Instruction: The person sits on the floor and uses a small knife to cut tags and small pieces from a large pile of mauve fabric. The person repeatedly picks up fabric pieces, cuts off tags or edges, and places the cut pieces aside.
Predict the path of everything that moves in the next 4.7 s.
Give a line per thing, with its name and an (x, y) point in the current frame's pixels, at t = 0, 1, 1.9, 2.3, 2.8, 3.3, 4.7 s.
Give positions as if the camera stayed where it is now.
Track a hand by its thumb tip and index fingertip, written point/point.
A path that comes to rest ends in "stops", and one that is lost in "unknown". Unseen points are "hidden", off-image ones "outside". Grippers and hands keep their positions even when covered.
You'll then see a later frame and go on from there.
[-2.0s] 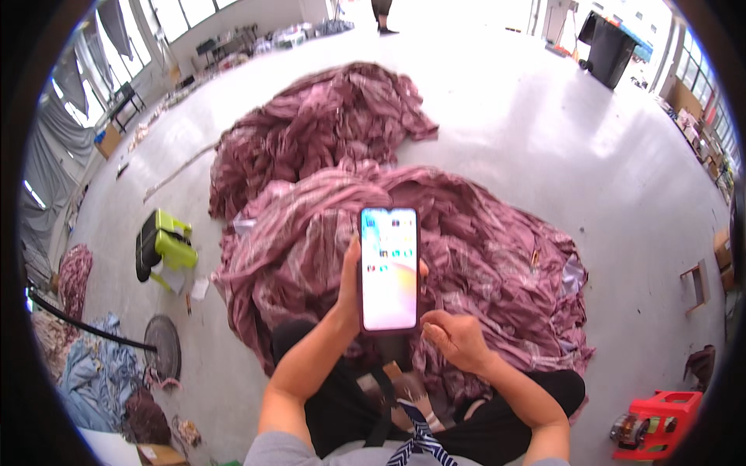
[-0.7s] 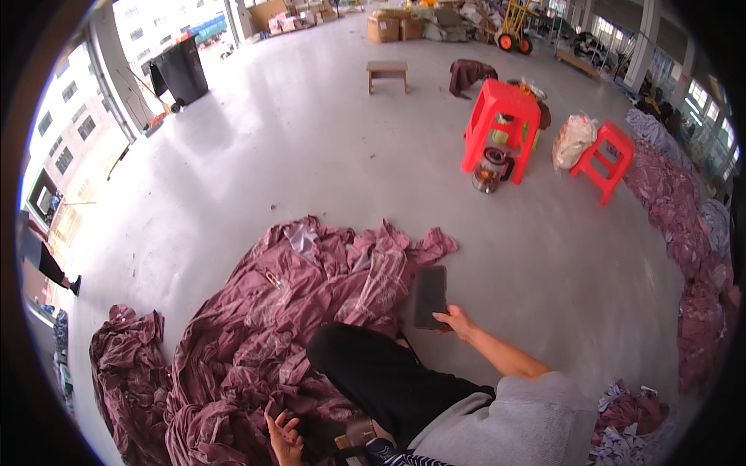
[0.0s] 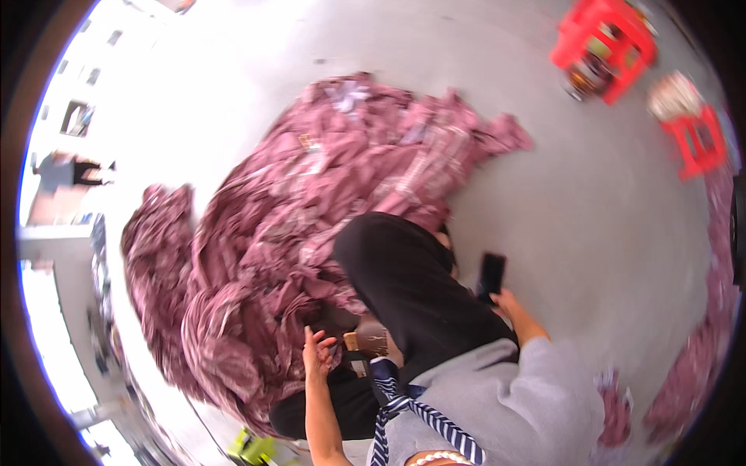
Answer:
pink banknotes: hidden hidden (299, 346) (299, 333) (304, 331) (308, 329) (297, 319)
left hand: (305, 329)/(323, 332) (324, 314)/(341, 326) (269, 346)/(278, 319) (296, 333)/(295, 317) (300, 337)/(297, 318) (303, 330)/(303, 321) (291, 335)/(289, 328)
right hand: (489, 295)/(489, 292) (499, 225)/(498, 232) (306, 347)/(307, 341) (313, 338)/(317, 324) (308, 330)/(314, 323) (310, 324)/(312, 316) (302, 300)/(311, 295)

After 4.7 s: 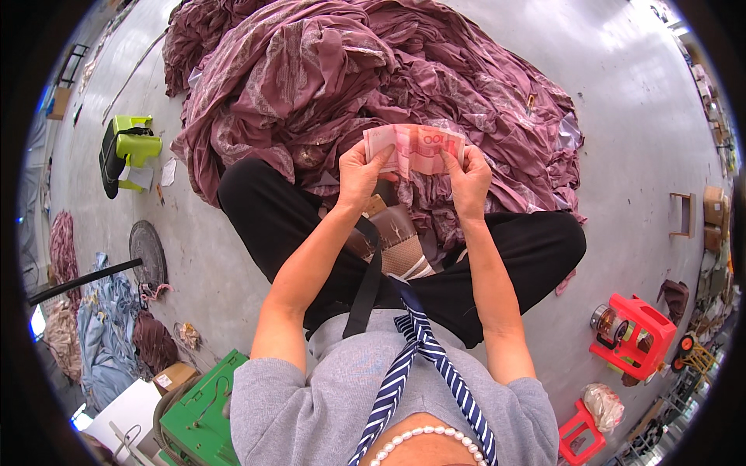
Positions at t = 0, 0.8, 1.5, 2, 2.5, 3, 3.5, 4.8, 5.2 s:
pink banknotes: (414, 148) (416, 151) (409, 154) (401, 152) (388, 145) (391, 169) (394, 177) hidden hidden
left hand: (390, 146)/(392, 140) (397, 152)/(391, 148) (413, 163)/(407, 145) (404, 154)/(404, 139) (388, 150)/(395, 141) (392, 168)/(404, 156) (397, 171)/(403, 162) (389, 168)/(397, 164) (391, 167)/(401, 162)
right hand: (444, 151)/(451, 159) (442, 155)/(451, 160) (422, 162)/(431, 164) (409, 168)/(418, 165) (406, 168)/(415, 152) (404, 163)/(403, 154) (404, 167)/(409, 157) (397, 177)/(394, 156) (408, 169)/(415, 171)

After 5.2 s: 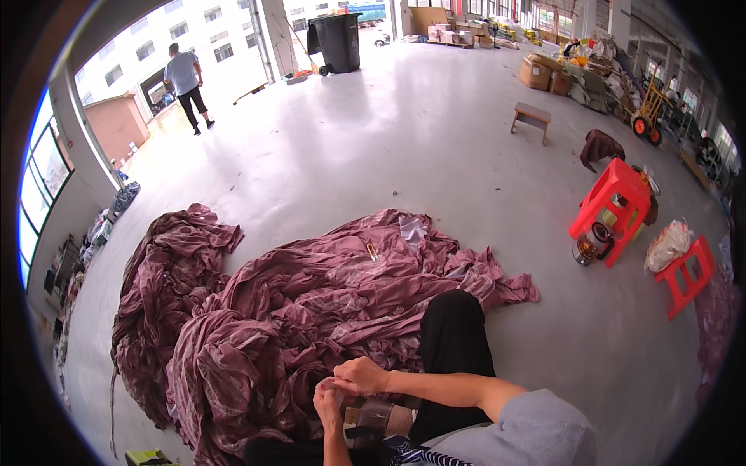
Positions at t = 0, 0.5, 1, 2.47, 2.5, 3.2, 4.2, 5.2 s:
pink banknotes: hidden (339, 388) (341, 380) (341, 378) (341, 379) (336, 387) (324, 394) (331, 404)
left hand: (331, 387)/(334, 379) (334, 387)/(338, 380) (332, 388)/(331, 377) (336, 380)/(339, 376) (336, 381)/(339, 377) (332, 388)/(334, 376) (313, 379)/(321, 395) (316, 389)/(331, 396)
right hand: (336, 381)/(342, 378) (340, 380)/(343, 374) (337, 371)/(346, 367) (340, 371)/(344, 368) (339, 372)/(344, 369) (340, 382)/(343, 382) (338, 382)/(343, 383) (348, 395)/(349, 392)

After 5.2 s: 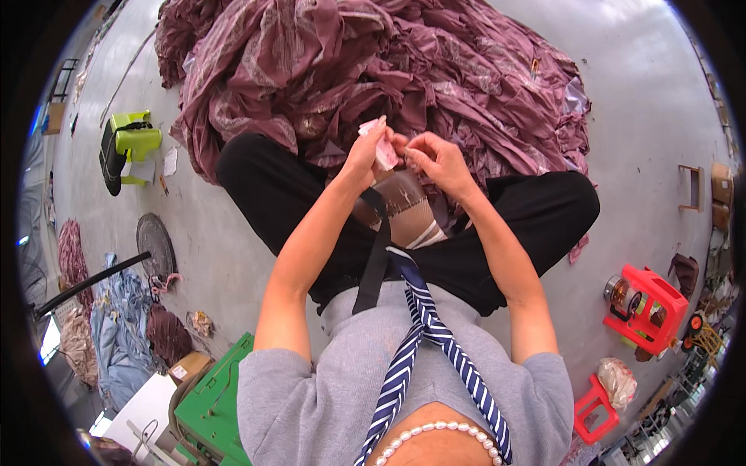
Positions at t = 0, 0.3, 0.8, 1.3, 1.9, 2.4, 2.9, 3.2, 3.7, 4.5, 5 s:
pink banknotes: (380, 146) (367, 142) (370, 145) hidden hidden hidden (389, 188) (387, 202) hidden hidden hidden
left hand: (381, 117)/(389, 137) (369, 119)/(381, 130) (378, 137)/(382, 147) (379, 160)/(369, 175) (347, 163)/(344, 159) (355, 159)/(349, 160) (390, 187)/(395, 176) (384, 199)/(393, 184) (369, 190)/(363, 189) (385, 170)/(375, 168) (399, 176)/(386, 172)
right hand: (408, 153)/(410, 150) (414, 144)/(415, 142) (599, 225)/(595, 220) (457, 277)/(455, 278) (440, 273)/(438, 275) (407, 296)/(401, 295) (632, 260)/(630, 254) (555, 145)/(559, 135) (559, 132)/(564, 136) (581, 136)/(580, 141) (580, 150)/(578, 154)

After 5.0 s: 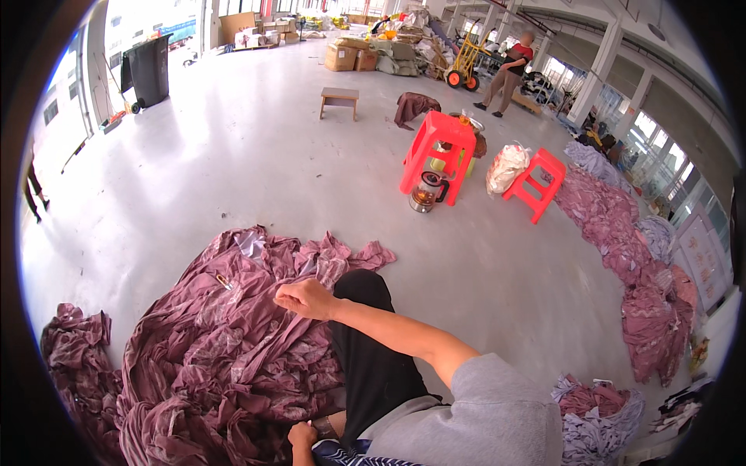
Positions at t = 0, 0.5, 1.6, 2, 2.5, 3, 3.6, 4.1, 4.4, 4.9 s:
left hand: (311, 421)/(307, 430) (312, 423)/(307, 430) (283, 398)/(278, 401) (292, 394)/(288, 395) (296, 403)/(286, 398) (290, 393)/(287, 393) (281, 389)/(277, 387) (282, 381)/(279, 378) stops
right hand: (277, 300)/(281, 298) (630, 215)/(605, 221) (229, 311)/(244, 323) (234, 309)/(250, 320) (240, 322)/(254, 330) (241, 324)/(256, 333) (234, 360)/(246, 360) (238, 374)/(246, 370) (238, 379)/(246, 375) (242, 384)/(249, 378)

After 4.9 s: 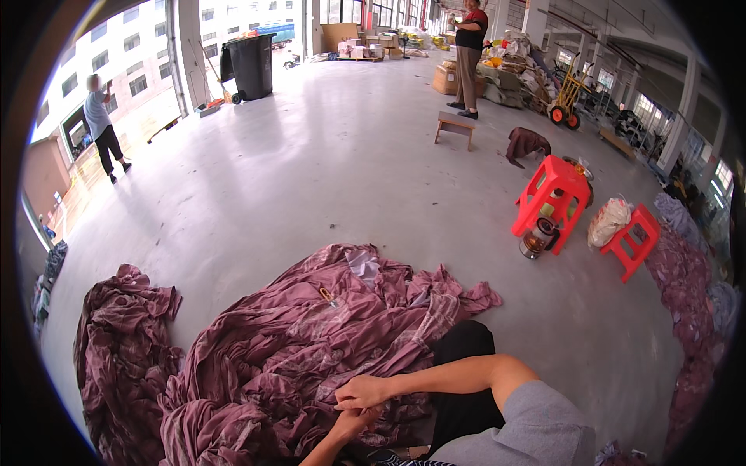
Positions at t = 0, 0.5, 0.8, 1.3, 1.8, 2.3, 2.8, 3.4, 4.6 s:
pink banknotes: hidden hidden hidden (390, 431) (381, 426) (380, 426) (383, 425) (310, 390) (329, 396)
large mauve patterned fabric: (303, 349) (303, 349) (303, 349) (303, 349) (303, 349) (303, 349) (303, 349) (301, 374) (315, 373)
left hand: (376, 407)/(376, 409) (383, 412)/(383, 414) (391, 413)/(384, 416) (393, 432)/(392, 432) (385, 419)/(380, 430) (387, 417)/(379, 431) (386, 422)/(384, 422) (319, 376)/(322, 388) (341, 390)/(342, 398)
right hand: (340, 410)/(347, 403) (350, 418)/(353, 410) (360, 410)/(360, 404) (373, 340)/(372, 334) (334, 299)/(329, 299) (346, 289)/(345, 287) (352, 307)/(353, 298) (377, 419)/(367, 417) (387, 406)/(381, 399)

